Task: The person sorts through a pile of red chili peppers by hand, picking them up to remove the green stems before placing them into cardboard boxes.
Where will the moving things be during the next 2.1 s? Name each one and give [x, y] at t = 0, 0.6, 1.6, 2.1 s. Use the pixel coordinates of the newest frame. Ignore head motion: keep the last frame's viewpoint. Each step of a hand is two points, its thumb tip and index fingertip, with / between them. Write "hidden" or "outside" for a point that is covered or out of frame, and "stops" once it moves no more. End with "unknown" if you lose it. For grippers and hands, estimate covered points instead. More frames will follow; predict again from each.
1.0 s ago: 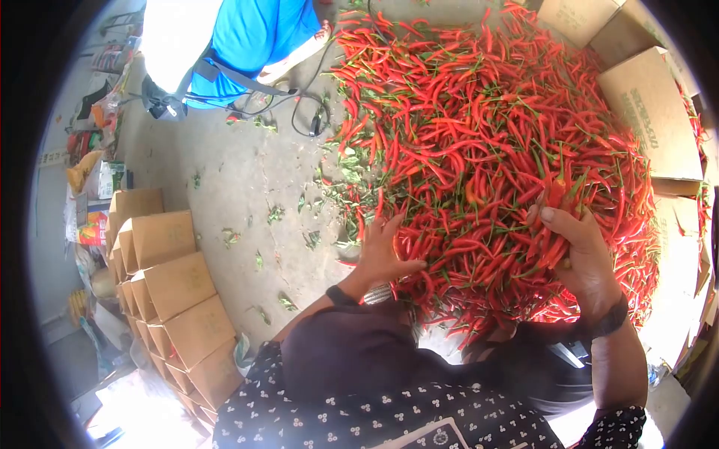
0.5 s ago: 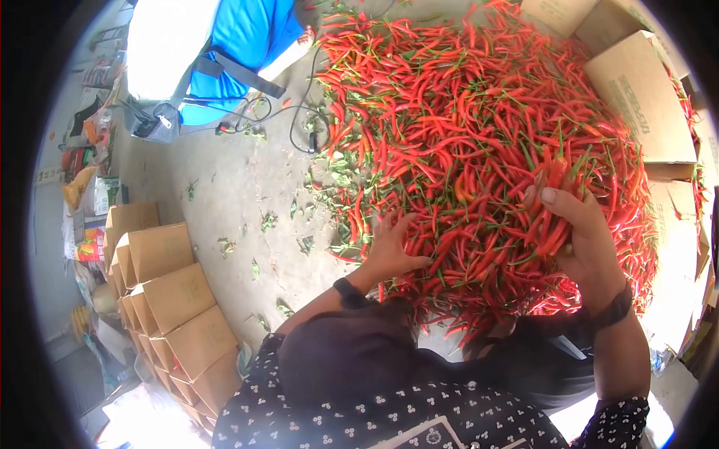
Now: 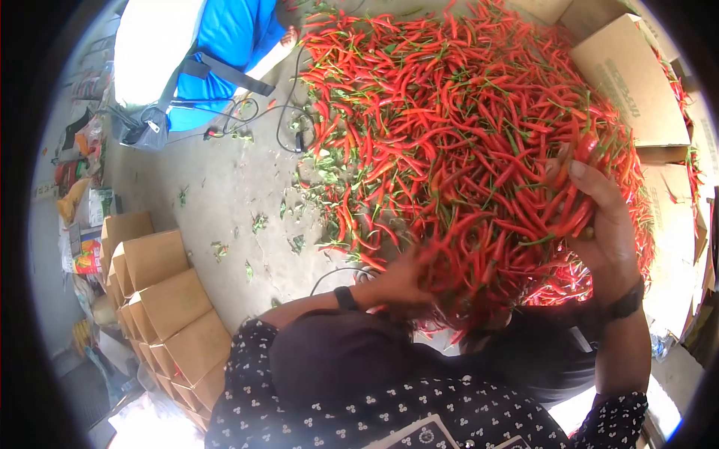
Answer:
bunch of red chili peppers: [572, 189] [574, 194] [560, 192] [557, 192]
left hand: [433, 301]/[441, 250] [382, 242]/[375, 235] [350, 215]/[339, 207] [394, 236]/[382, 210]
right hand: [576, 160]/[557, 154] [581, 163]/[561, 155] [564, 158]/[548, 150] [562, 161]/[546, 151]

